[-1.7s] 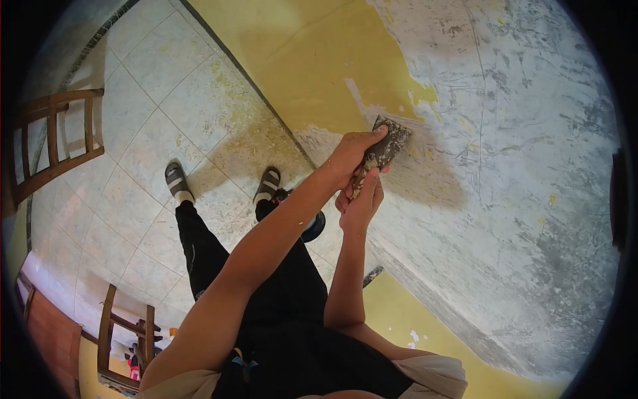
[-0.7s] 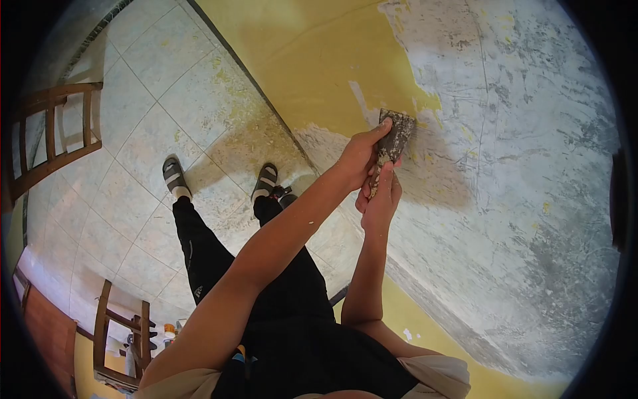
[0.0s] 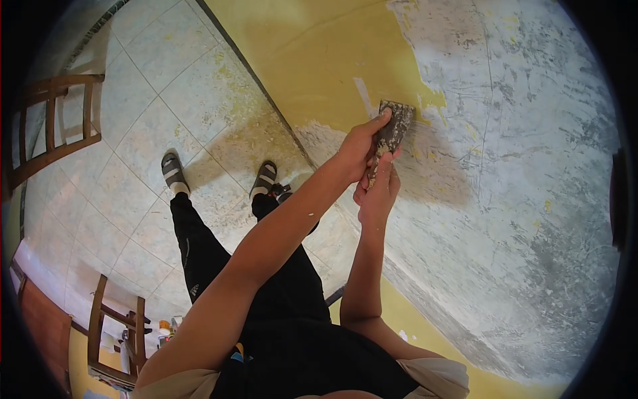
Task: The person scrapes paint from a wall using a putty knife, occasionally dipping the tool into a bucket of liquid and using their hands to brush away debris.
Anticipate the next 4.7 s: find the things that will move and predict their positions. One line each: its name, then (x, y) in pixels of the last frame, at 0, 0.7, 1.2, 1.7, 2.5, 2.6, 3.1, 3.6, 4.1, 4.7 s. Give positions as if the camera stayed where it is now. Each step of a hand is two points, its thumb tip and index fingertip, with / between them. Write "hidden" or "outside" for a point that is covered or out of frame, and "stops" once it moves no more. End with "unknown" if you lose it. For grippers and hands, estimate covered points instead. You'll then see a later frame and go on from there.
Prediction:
paint-flecked metal putty knife: (388, 140) (390, 137) (389, 141) (383, 149) (376, 140) (376, 140) (373, 133) (370, 131) (377, 137) (373, 136)
left hand: (388, 112)/(397, 133) (384, 105)/(396, 126) (385, 110)/(397, 129) (382, 123)/(389, 142) (376, 115)/(383, 134) (376, 116)/(382, 135) (373, 109)/(379, 126) (371, 105)/(378, 123) (374, 107)/(383, 125) (375, 109)/(382, 128)
right hand: (392, 156)/(371, 166) (393, 150)/(373, 163) (392, 152)/(373, 168) (381, 164)/(363, 176) (376, 156)/(359, 168) (376, 156)/(359, 168) (373, 148)/(356, 159) (372, 146)/(353, 158) (381, 150)/(363, 164) (376, 149)/(357, 163)

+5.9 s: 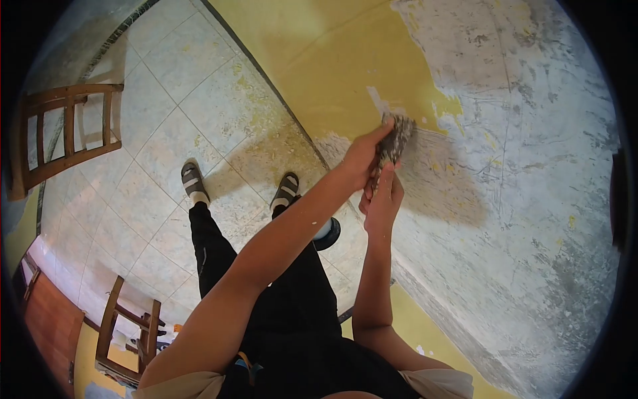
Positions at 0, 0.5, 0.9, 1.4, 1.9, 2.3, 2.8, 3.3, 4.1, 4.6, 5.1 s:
paint-flecked metal putty knife: (390, 149) (345, 168) (326, 245) (280, 321) (306, 303) (278, 309) (314, 290) (276, 307) (282, 299) stops
left hand: (389, 117)/(395, 138) (336, 142)/(350, 152) (160, 190)/(165, 190) (129, 222)/(133, 219) (177, 225)/(180, 216) (145, 227)/(149, 218) (210, 226)/(209, 211) (129, 230)/(136, 217) (204, 216)/(219, 209) unknown
right hand: (392, 163)/(373, 177) (350, 185)/(338, 198) (316, 257)/(318, 254) (275, 315)/(269, 320) (294, 306)/(288, 308) (270, 310)/(264, 312) (303, 294)/(298, 297) (266, 306)/(262, 313) (271, 300)/(265, 306) (270, 299)/(265, 303) (269, 296)/(265, 300)

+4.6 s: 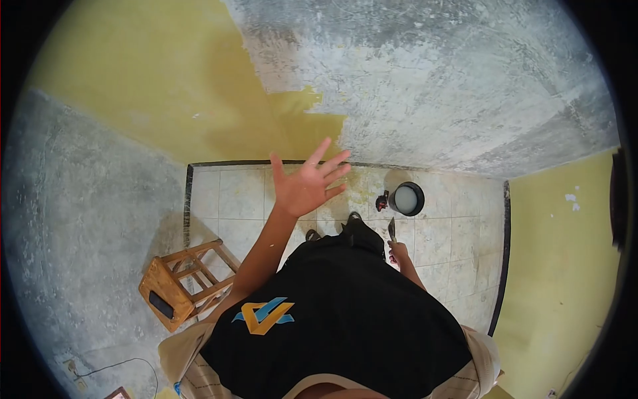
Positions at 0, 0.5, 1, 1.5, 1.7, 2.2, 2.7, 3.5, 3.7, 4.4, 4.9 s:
paint-flecked metal putty knife: (393, 234) (391, 232) (380, 192) (340, 122) (327, 123) (332, 112) (337, 110) stops
left hand: (270, 153)/(327, 139) (277, 147)/(345, 138) (323, 178)/(330, 174) (326, 130)/(327, 134) (326, 117)/(329, 124) (324, 107)/(336, 111) (329, 103)/(341, 108) stops
right hand: (387, 241)/(389, 248) (385, 239)/(387, 246) (375, 202)/(378, 209) (343, 131)/(339, 142) (331, 130)/(329, 143) (337, 121)/(343, 122) (342, 117)/(348, 119) (343, 116)/(350, 117) (343, 115)/(350, 116) (346, 114)/(352, 115) (344, 114)/(347, 109)

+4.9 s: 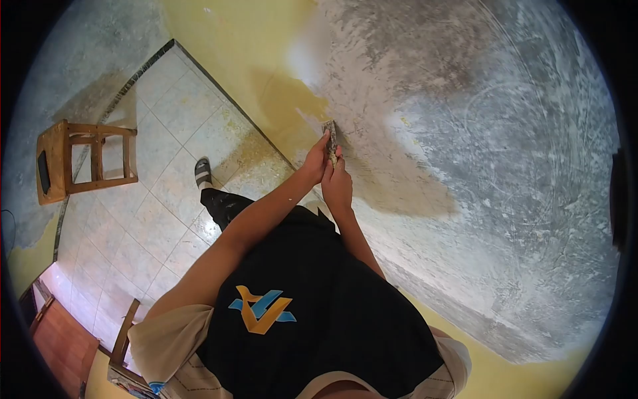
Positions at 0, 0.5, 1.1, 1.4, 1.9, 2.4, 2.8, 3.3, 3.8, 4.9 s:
paint-flecked metal putty knife: (331, 144) (311, 119) (329, 136) (335, 139) (340, 141) (328, 126) (332, 138) (327, 136) (327, 135) (314, 134)
left hand: (326, 130)/(335, 143) (305, 108)/(315, 119) (320, 117)/(333, 128) (331, 121)/(341, 132) (337, 122)/(346, 134) (325, 109)/(333, 120) (333, 120)/(340, 129) (329, 117)/(334, 129) (328, 117)/(332, 129) (323, 121)/(317, 137)
right hand: (328, 161)/(336, 156) (310, 138)/(319, 131) (324, 151)/(327, 147) (332, 154)/(341, 147) (336, 157)/(343, 151) (324, 143)/(332, 135) (327, 152)/(335, 144) (322, 150)/(330, 142) (321, 148)/(329, 143) (300, 144)/(300, 140)

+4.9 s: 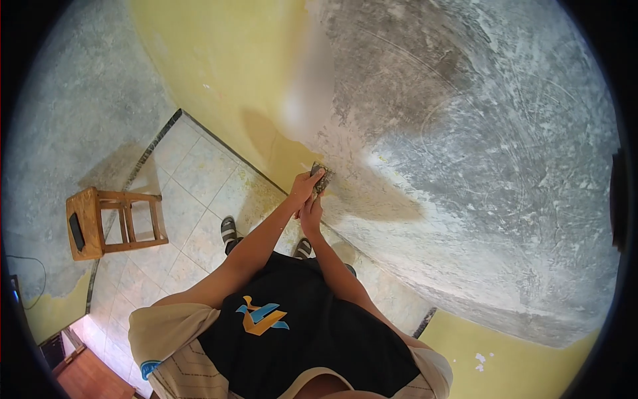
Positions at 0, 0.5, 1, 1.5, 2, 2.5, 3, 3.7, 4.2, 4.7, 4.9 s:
paint-flecked metal putty knife: (318, 184) (315, 183) (318, 183) (311, 173) (333, 220) (336, 199) (335, 193) (330, 191) (334, 191) (323, 182) (323, 185)
left hand: (322, 171)/(321, 185) (322, 170)/(319, 181) (324, 170)/(319, 182) (308, 156)/(316, 166) (272, 198)/(277, 201) (327, 187)/(335, 191) (329, 179)/(338, 187) (324, 177)/(335, 183) (324, 176)/(335, 180) (316, 172)/(327, 174) (315, 172)/(326, 177)
right hand: (308, 194)/(308, 190) (304, 190)/(311, 185) (308, 191)/(303, 191) (308, 183)/(312, 180) (331, 230)/(332, 235) (333, 211)/(333, 218) (329, 207)/(334, 209) (325, 203)/(323, 211) (332, 201)/(334, 207) (322, 193)/(329, 190) (320, 196)/(326, 190)

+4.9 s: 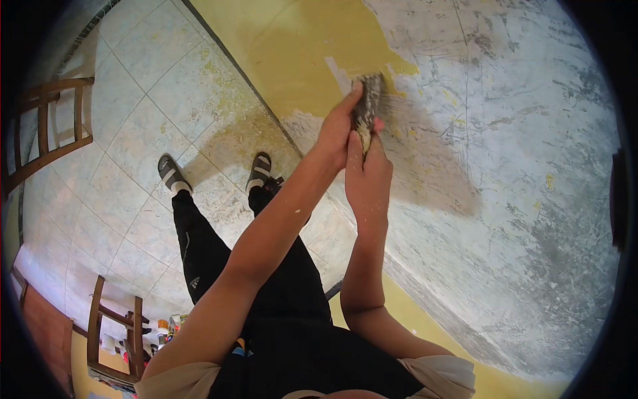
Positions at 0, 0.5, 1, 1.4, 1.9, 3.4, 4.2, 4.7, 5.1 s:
paint-flecked metal putty knife: (365, 115) (375, 133) (372, 124) (368, 130) (365, 123) (317, 281) (278, 256) (273, 280) (280, 251)
left hand: (355, 84)/(371, 101) (369, 98)/(383, 115) (365, 90)/(378, 107) (363, 94)/(378, 115) (361, 92)/(374, 107) (122, 267)/(122, 263) unknown
right hand: (357, 135)/(365, 126) (360, 150)/(360, 150) (356, 139)/(353, 143) (356, 143)/(350, 147) (354, 138)/(343, 148) (312, 279)/(306, 288) (270, 262)/(267, 270) (267, 281)/(259, 287) (273, 257)/(268, 264)

